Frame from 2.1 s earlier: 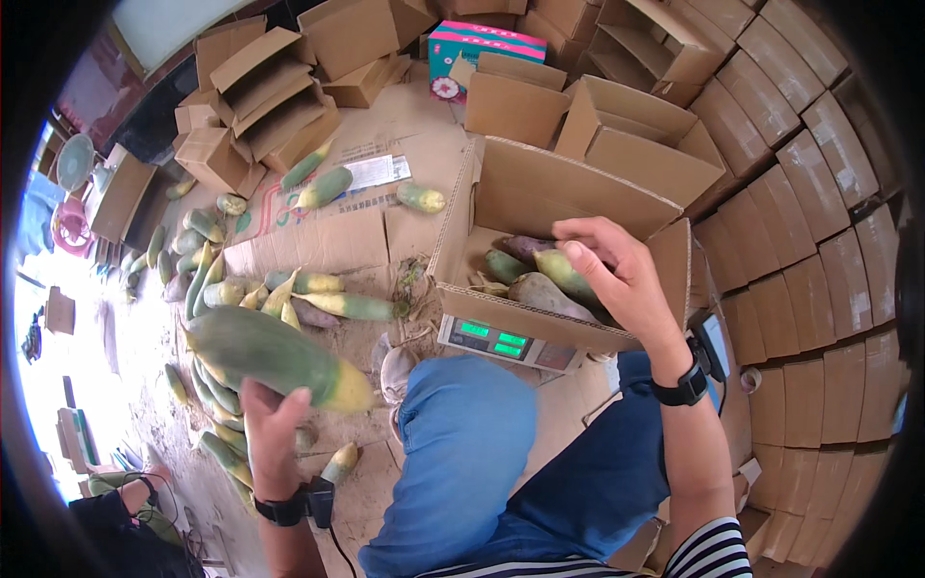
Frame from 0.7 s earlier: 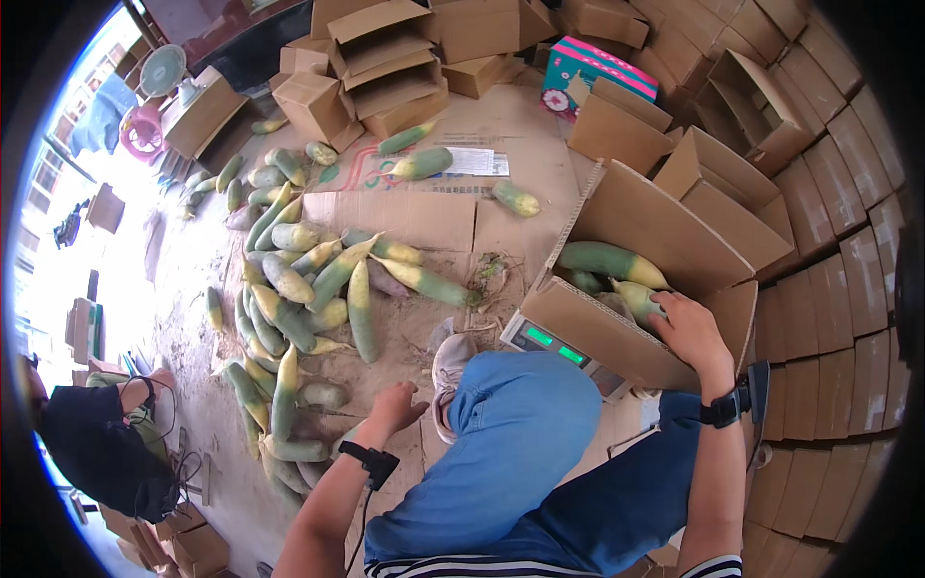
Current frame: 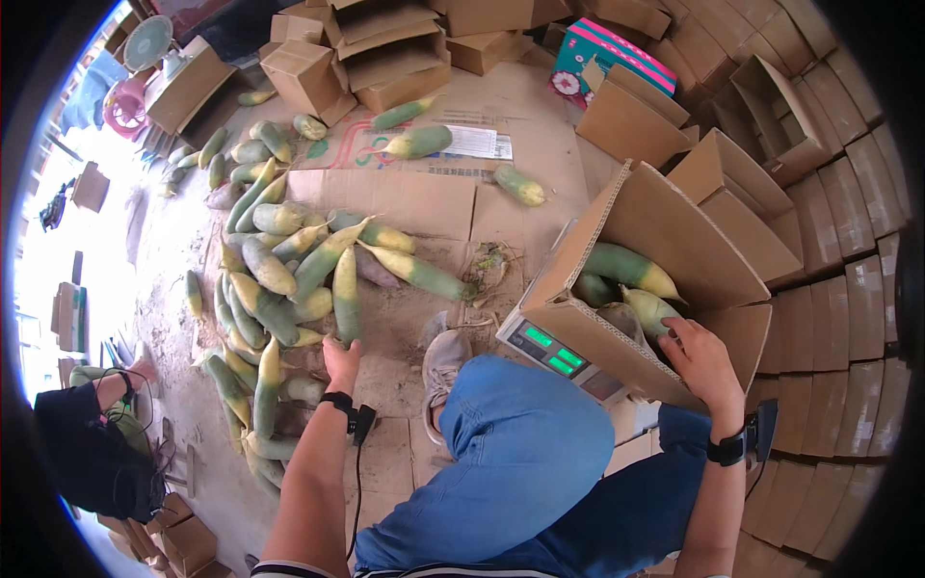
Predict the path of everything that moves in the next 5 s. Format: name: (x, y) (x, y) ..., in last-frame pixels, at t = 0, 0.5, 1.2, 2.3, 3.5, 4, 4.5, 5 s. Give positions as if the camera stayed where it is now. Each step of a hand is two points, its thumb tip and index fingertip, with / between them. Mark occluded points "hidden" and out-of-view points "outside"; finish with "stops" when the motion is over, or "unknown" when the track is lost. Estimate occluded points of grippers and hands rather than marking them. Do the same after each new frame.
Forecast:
long green and yellow radish: (345, 295) (358, 302) (661, 366) (670, 295) (633, 329) (627, 281) stops
left hand: (358, 341)/(333, 335) (370, 330)/(365, 335) (459, 375)/(479, 300) (426, 391)/(423, 349) (421, 401)/(414, 373) (421, 387)/(415, 363) (426, 320)/(429, 298) (436, 294)/(443, 277)
right hand: (667, 341)/(670, 325) (660, 343)/(663, 326) (726, 322)/(744, 276) (677, 336)/(689, 302) (646, 361)/(651, 325) (655, 312)/(663, 282) (643, 382)/(650, 349) (651, 401)/(659, 368)

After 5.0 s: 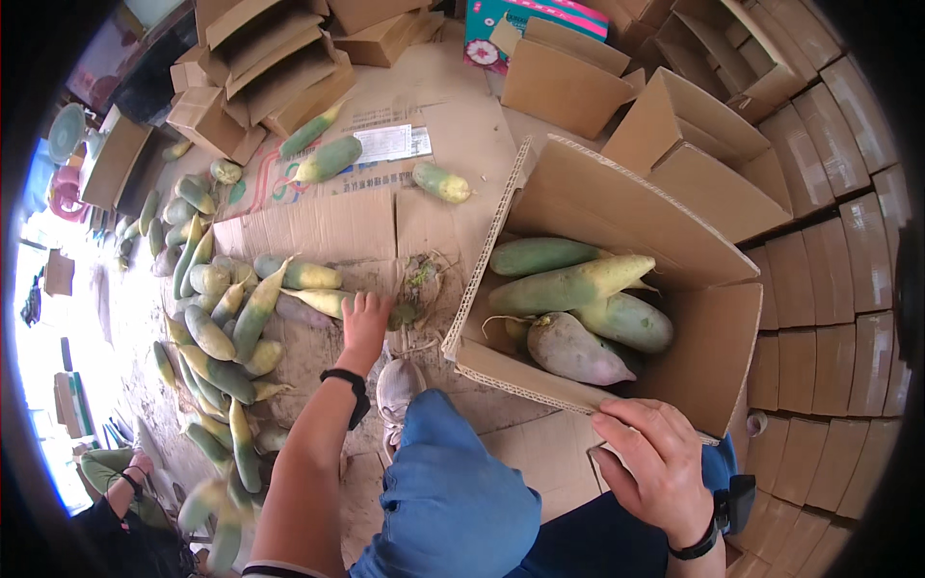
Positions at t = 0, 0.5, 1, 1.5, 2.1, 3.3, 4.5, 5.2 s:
curved green and yellow radish: (351, 306) (264, 427) (399, 531) (644, 272) (574, 244) (588, 243) stops
left hand: (378, 321)/(381, 301) (274, 458)/(217, 390) (228, 554)/(206, 415) (403, 535)/(369, 482) unknown
right hand: (600, 452)/(602, 421) (568, 454)/(587, 414) (508, 560)/(547, 471) (646, 296)/(676, 240) (622, 274)/(630, 250) (584, 392)/(600, 360) (612, 394)/(622, 345) (668, 503)/(686, 466)

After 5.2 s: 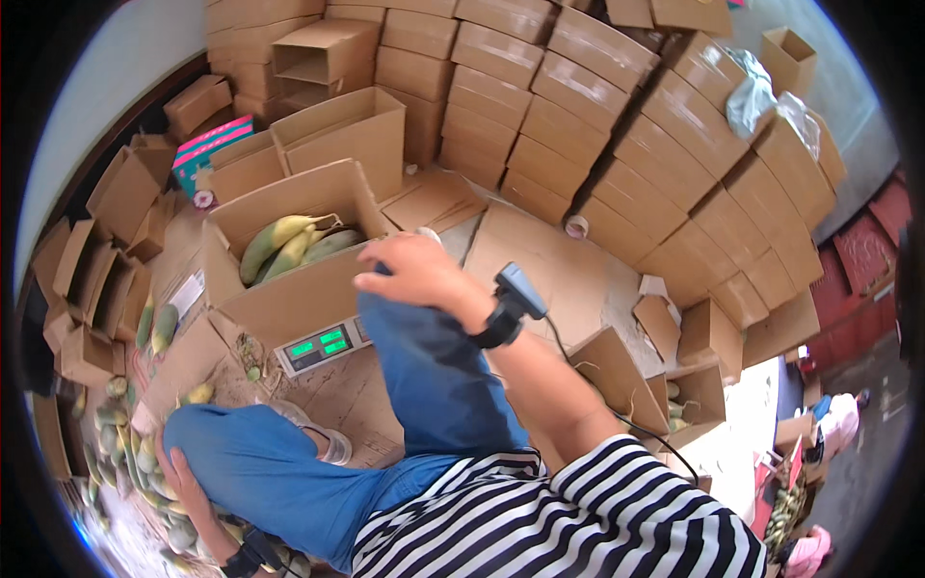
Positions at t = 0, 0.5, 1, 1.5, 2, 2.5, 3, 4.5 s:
open cardboard box of radishes: (614, 390) (614, 390) (589, 414) (597, 390) (581, 400) (614, 413) (613, 381) (625, 363)
left hand: (172, 447)/(164, 427) (160, 439)/(155, 424) (182, 408)/(166, 396) (180, 399)/(166, 384) (185, 399)/(169, 383) (189, 393)/(171, 380) stops
right hand: (361, 282)/(367, 263) (384, 312)/(382, 296) (485, 418)/(492, 410) (531, 363)/(535, 349) (580, 360)/(579, 359) (638, 353)/(645, 348) (618, 332)/(617, 318) (600, 404)/(600, 410)

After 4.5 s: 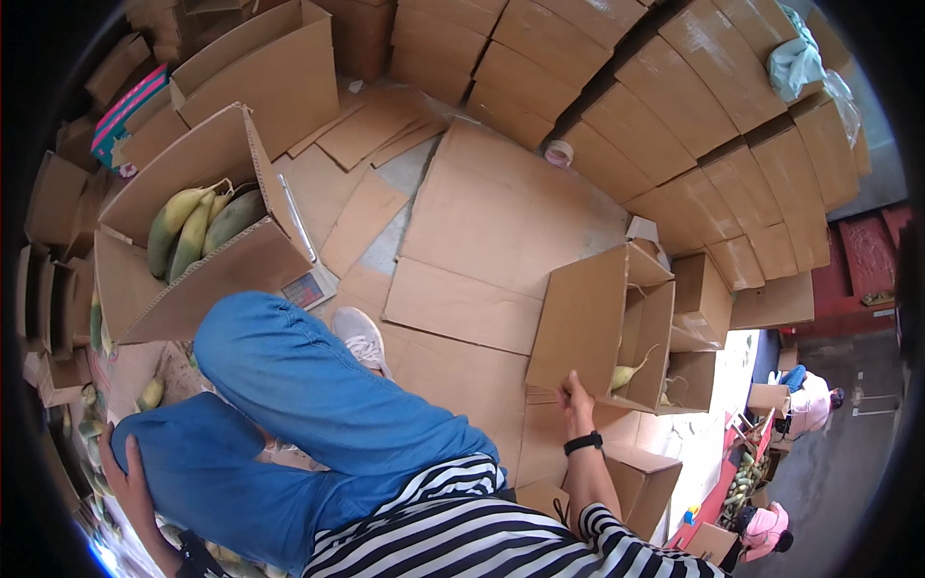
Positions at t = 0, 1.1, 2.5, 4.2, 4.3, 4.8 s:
long green and yellow radish: (189, 240) (184, 259) hidden hidden hidden hidden
open cardboard box of radishes: (199, 231) (211, 230) (506, 401) hidden hidden hidden
open cardboard box of radishes: (603, 327) (600, 295) (600, 295) hidden hidden hidden
open brown cardboard box: (257, 75) (257, 75) (257, 75) (258, 89) (234, 90) (179, 196)
left hand: (122, 440)/(106, 426) (136, 302)/(135, 304) (189, 334)/(172, 321) (224, 303)/(220, 300) (229, 307)/(226, 302) (232, 307)/(224, 302)
right hand: (571, 371)/(570, 375) (267, 166)/(304, 167) (520, 267)/(536, 264) (282, 87)/(273, 76) (247, 81)/(240, 63) (160, 221)/(152, 196)

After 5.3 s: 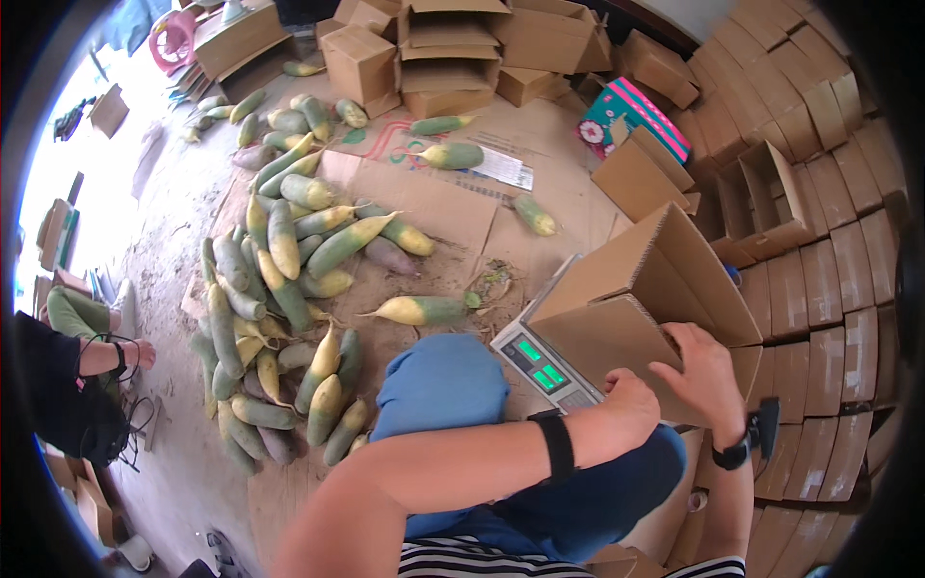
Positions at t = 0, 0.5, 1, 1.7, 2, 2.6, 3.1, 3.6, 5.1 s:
plump green and yellow radish: (325, 409) (325, 409) (325, 399) (295, 357) (302, 345) (299, 360) stops
green radish with yellow tip: (344, 432) (344, 432) (344, 432) (344, 432) (344, 432) (352, 422) (333, 392) (783, 375) hidden
left hand: (629, 422)/(628, 410) (655, 377)/(660, 354) (336, 424)/(314, 404) (312, 366)/(293, 338) (323, 381)/(298, 362) (362, 438)/(340, 421) (348, 399)/(342, 358) (667, 462)/(721, 372) (555, 439)/(562, 390)
right hand: (662, 367)/(670, 333) (671, 472)/(684, 453) (654, 468)/(654, 462) (638, 463)/(641, 455) (639, 464)/(642, 455) (639, 464)/(642, 456) (643, 461)/(647, 454) (730, 416)/(768, 316) (604, 428)/(609, 383)

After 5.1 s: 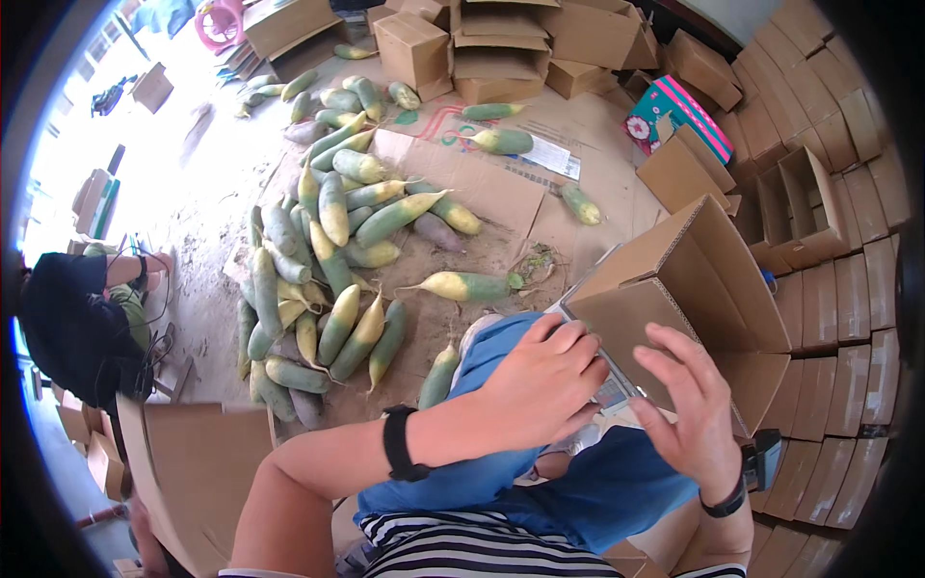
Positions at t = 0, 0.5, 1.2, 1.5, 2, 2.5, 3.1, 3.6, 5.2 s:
small green and yellow radish: (382, 433) (382, 433) (393, 418) (412, 358) (635, 370) (722, 349) hidden hidden hidden
short green radish with thin root: (439, 376) (439, 376) (439, 376) (439, 376) (439, 376) (443, 374) (437, 372) (448, 306) (718, 362)
left hand: (588, 411)/(599, 361) (448, 385)/(431, 356) (398, 433)/(383, 416) (421, 372)/(408, 348) (534, 353)/(539, 302) (441, 404)/(421, 386) (439, 398)/(421, 377) (420, 343)/(427, 303) (610, 403)/(632, 377)
right hand: (637, 399)/(646, 350) (531, 378)/(544, 331) (560, 374)/(564, 344) (558, 374)/(563, 343) (628, 384)/(676, 329) (721, 363)/(737, 340) (694, 357)/(700, 341) (660, 376)/(690, 336) (626, 489)/(652, 467)

